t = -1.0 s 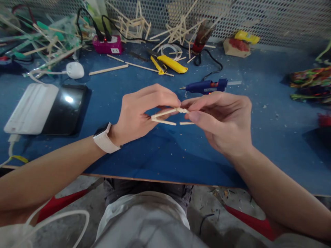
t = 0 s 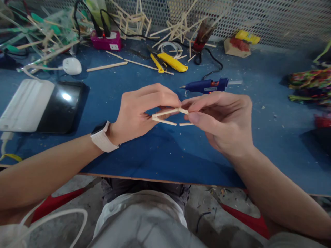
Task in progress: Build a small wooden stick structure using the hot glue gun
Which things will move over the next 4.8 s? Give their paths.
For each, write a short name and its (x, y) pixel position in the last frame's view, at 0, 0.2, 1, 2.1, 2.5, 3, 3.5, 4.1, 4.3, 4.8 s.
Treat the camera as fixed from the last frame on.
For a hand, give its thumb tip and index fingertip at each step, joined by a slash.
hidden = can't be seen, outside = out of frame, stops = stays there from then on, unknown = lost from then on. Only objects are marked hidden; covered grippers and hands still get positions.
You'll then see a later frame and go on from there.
left hand: (179, 111)/(182, 110) (180, 112)/(183, 111) (178, 109)/(181, 112) (175, 107)/(181, 114) (173, 105)/(181, 114) (172, 106)/(180, 114) (174, 108)/(178, 114) stops

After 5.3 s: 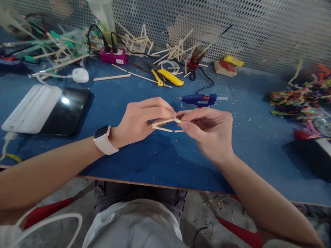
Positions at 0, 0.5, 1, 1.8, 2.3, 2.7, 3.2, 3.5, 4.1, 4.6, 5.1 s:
right hand: (176, 122)/(182, 123) (175, 122)/(182, 122) (175, 123)/(182, 123) (173, 123)/(182, 123) (174, 122)/(181, 122) (173, 122)/(182, 123) (173, 122)/(181, 122) (174, 121)/(181, 122) (173, 122)/(181, 122) (171, 124)/(180, 121) (170, 125)/(180, 122)

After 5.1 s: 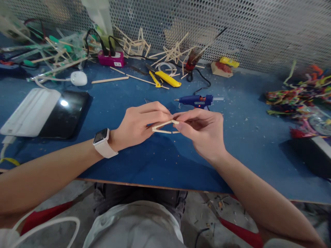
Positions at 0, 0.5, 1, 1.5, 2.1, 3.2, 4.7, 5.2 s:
left hand: (168, 121)/(172, 125) (171, 121)/(172, 124) (172, 122)/(172, 122) (176, 126)/(171, 123) (173, 121)/(174, 122) (173, 120)/(174, 121) (168, 118)/(173, 121) (165, 118)/(175, 120)
right hand: (167, 126)/(177, 123) (174, 122)/(178, 119) (175, 121)/(179, 119) (174, 120)/(179, 120) (171, 122)/(178, 120) (173, 120)/(177, 121) stops

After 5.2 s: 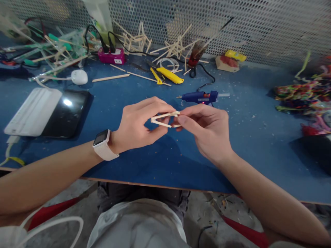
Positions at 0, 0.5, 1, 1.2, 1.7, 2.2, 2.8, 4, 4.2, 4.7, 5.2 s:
left hand: (167, 116)/(178, 118) (159, 119)/(180, 117) (167, 111)/(172, 112) (164, 103)/(169, 106) (166, 105)/(168, 107) (168, 109)/(170, 113) (165, 121)/(166, 118) (177, 121)/(174, 109) (174, 116)/(173, 110) (180, 123)/(176, 116) (179, 121)/(178, 113)
right hand: (174, 117)/(178, 118) (174, 117)/(177, 117) (177, 114)/(181, 113) (178, 112)/(182, 112) (179, 111)/(184, 111) (181, 112)/(184, 112) (181, 113)/(188, 111) (173, 110)/(182, 108) stops

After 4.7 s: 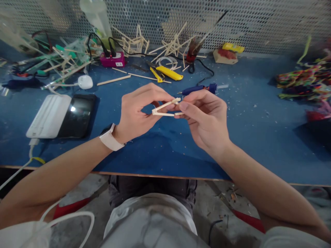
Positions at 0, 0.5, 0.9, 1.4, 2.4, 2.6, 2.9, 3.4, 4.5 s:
left hand: (183, 113)/(179, 108) (182, 112)/(180, 105) (177, 106)/(178, 107) (177, 104)/(178, 103) (177, 105)/(180, 102) (177, 105)/(179, 105) (177, 106)/(181, 105) (178, 106)/(180, 100) (187, 109)/(179, 112)
right hand: (175, 102)/(184, 102) (177, 102)/(185, 102) (176, 103)/(183, 103) (174, 104)/(183, 104) (177, 102)/(184, 97) (177, 103)/(183, 97) (176, 105)/(184, 98) (178, 104)/(183, 97) (172, 116)/(192, 94)

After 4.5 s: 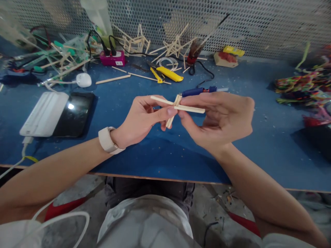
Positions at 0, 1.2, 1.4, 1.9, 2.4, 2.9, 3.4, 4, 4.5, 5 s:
small wooden stick structure: (176, 108) (176, 112) (176, 112) (175, 109) (174, 109) (173, 109) (172, 106) (158, 87) (149, 81) (154, 80)
left hand: (186, 112)/(177, 115) (185, 121)/(179, 114) (185, 121)/(179, 114) (181, 114)/(175, 110) (182, 116)/(174, 110) (181, 115)/(175, 108) (178, 104)/(175, 106) (158, 84)/(158, 88) (152, 79)/(149, 83) (161, 81)/(157, 86)
right hand: (171, 118)/(191, 97) (174, 120)/(196, 95) (176, 116)/(196, 101) (176, 116)/(205, 89) (176, 113)/(182, 103) (178, 114)/(189, 92) (175, 110)/(191, 88) (191, 87)/(195, 86) (234, 81)/(228, 63) (191, 95)/(193, 96)

